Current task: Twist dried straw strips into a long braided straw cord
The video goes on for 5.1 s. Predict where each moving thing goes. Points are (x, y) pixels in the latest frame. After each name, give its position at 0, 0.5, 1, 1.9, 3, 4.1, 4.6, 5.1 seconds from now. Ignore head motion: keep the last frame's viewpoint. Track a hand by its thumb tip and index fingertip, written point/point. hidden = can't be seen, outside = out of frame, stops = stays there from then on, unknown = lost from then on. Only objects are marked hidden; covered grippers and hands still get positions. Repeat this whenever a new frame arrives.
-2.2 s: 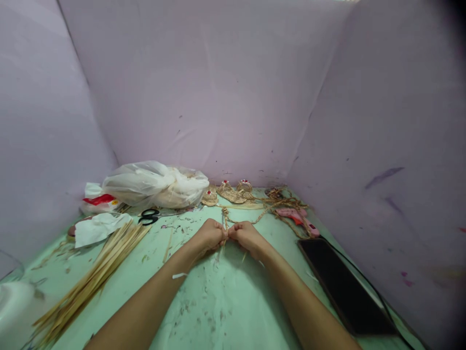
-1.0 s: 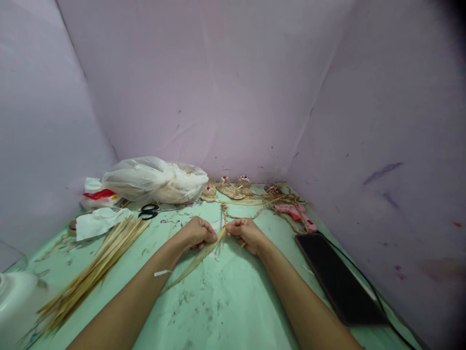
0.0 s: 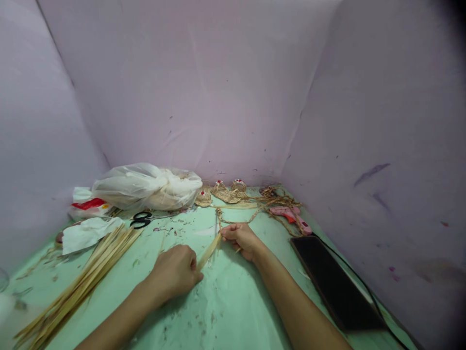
left hand: (197, 270)/(190, 273) (191, 276)/(191, 287) (190, 279)/(190, 291) (194, 255)/(189, 266) (220, 248)/(218, 254) (218, 243)/(220, 245) (176, 236)/(179, 235) (134, 235)/(133, 231)
right hand: (222, 236)/(221, 235) (221, 236)/(221, 237) (221, 237)/(221, 238) (221, 236)/(221, 237) (220, 238)/(221, 237) (220, 242)/(222, 246) (214, 244)/(223, 248) (215, 243)/(222, 247)

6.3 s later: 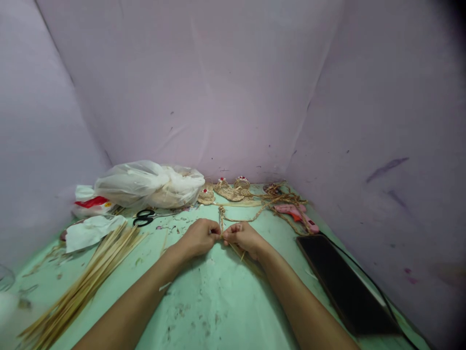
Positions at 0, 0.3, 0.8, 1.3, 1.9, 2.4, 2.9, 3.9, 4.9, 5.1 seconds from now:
dried straw strip: (179, 272) hidden hidden hidden (179, 273) (177, 270) (187, 271) (187, 282) stops
left hand: (216, 237)/(219, 241) (216, 244)/(219, 249) (218, 238)/(219, 241) (221, 237)/(222, 241) (203, 254)/(203, 254) (199, 236)/(205, 237) (217, 231)/(204, 244) (221, 239)/(220, 247) stops

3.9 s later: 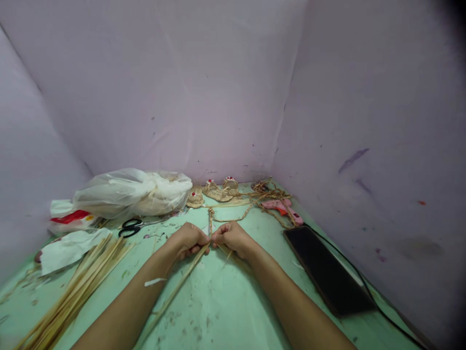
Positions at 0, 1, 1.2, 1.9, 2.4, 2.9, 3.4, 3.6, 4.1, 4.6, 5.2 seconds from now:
left hand: (210, 241)/(209, 249) (211, 244)/(208, 248) (208, 244)/(207, 247) (206, 240)/(206, 243) (207, 245)/(210, 249) (206, 245)/(210, 247) (219, 238)/(210, 244) (218, 240)/(207, 246) (209, 244)/(209, 245) stops

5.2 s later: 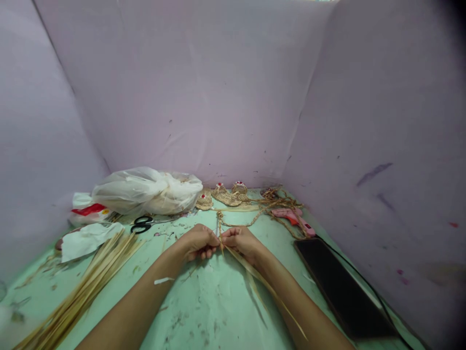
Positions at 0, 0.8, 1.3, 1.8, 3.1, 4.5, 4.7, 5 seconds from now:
right hand: (221, 243)/(222, 242) (222, 246)/(221, 245) (224, 252)/(224, 256) (223, 240)/(220, 242) (220, 258)/(222, 259) (221, 250)/(222, 249) stops

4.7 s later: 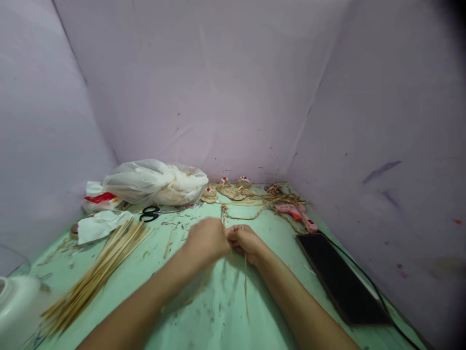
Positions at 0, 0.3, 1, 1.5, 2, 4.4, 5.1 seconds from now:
dried straw strip: hidden hidden hidden hidden hidden (245, 237) (269, 270)
left hand: (220, 234)/(220, 235) (222, 234)/(223, 239) (221, 241)/(219, 245) (220, 241)/(218, 242) (222, 238)/(219, 239) unknown
right hand: (227, 240)/(227, 239) (227, 238)/(227, 238) (225, 239)/(224, 242) (229, 247)/(228, 251) (232, 235)/(233, 240) (216, 202)/(221, 198) (231, 237)/(228, 239)

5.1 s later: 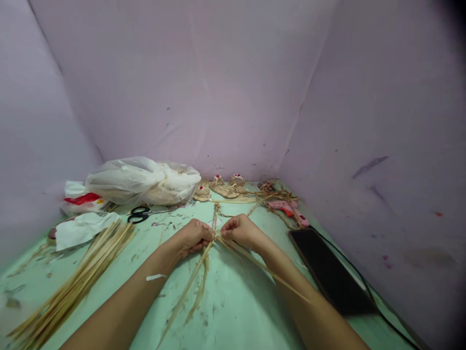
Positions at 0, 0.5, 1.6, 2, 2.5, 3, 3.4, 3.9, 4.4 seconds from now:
dried straw strip: (262, 267) (257, 270) (242, 287) hidden hidden hidden hidden hidden hidden
right hand: (225, 236)/(221, 238) (225, 243)/(222, 246) (219, 245)/(218, 241) (218, 240)/(218, 241) (217, 242)/(218, 242) (221, 240)/(221, 240) (220, 242)/(219, 243) (220, 239)/(217, 243) (211, 234)/(220, 234)

